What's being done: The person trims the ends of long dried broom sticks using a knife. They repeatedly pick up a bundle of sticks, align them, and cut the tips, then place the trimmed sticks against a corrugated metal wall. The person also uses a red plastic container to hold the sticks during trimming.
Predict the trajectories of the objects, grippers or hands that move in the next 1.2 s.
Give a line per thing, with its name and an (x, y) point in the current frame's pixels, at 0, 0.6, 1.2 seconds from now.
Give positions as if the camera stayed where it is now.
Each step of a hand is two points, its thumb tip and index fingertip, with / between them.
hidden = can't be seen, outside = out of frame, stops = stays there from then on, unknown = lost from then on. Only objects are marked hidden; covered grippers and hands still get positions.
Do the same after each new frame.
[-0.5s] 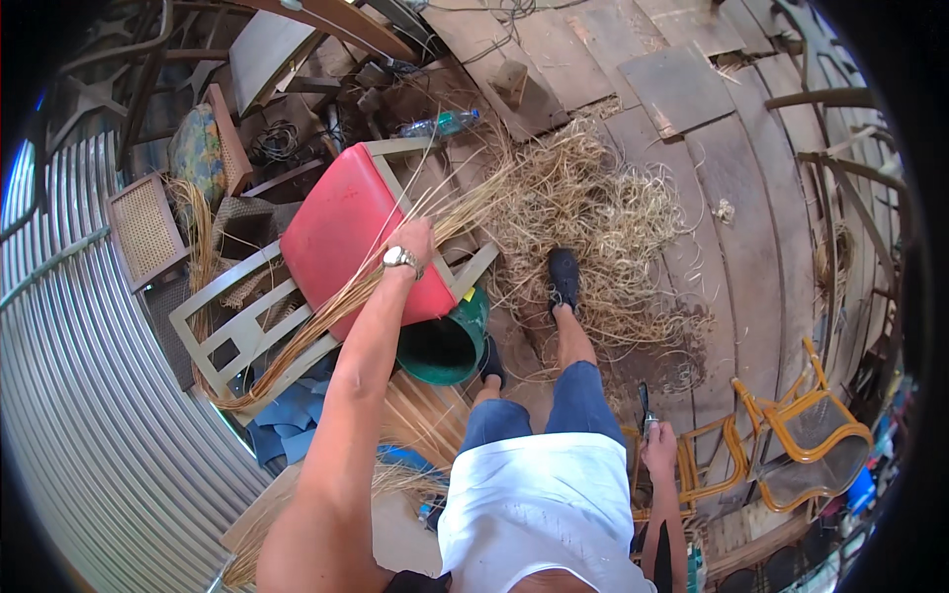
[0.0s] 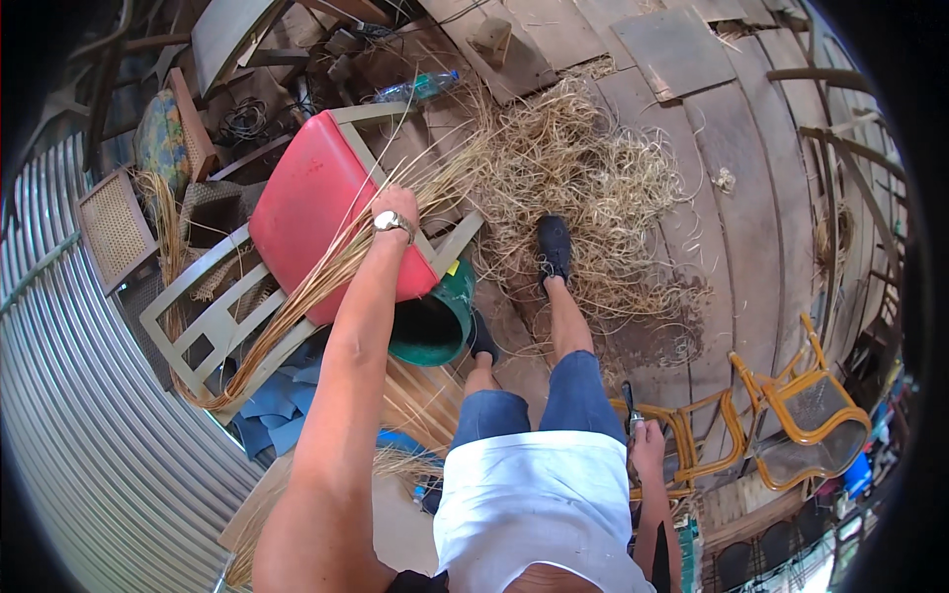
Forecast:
dark-bladed knife: (630, 409) (612, 302) (463, 293)
single long dried stick: hidden (456, 278) (398, 312)
left hand: (407, 201)/(403, 201) (427, 274)/(428, 269) (291, 347)/(318, 347)
right hand: (641, 422)/(638, 432) (632, 332)/(635, 337) (487, 314)/(495, 321)

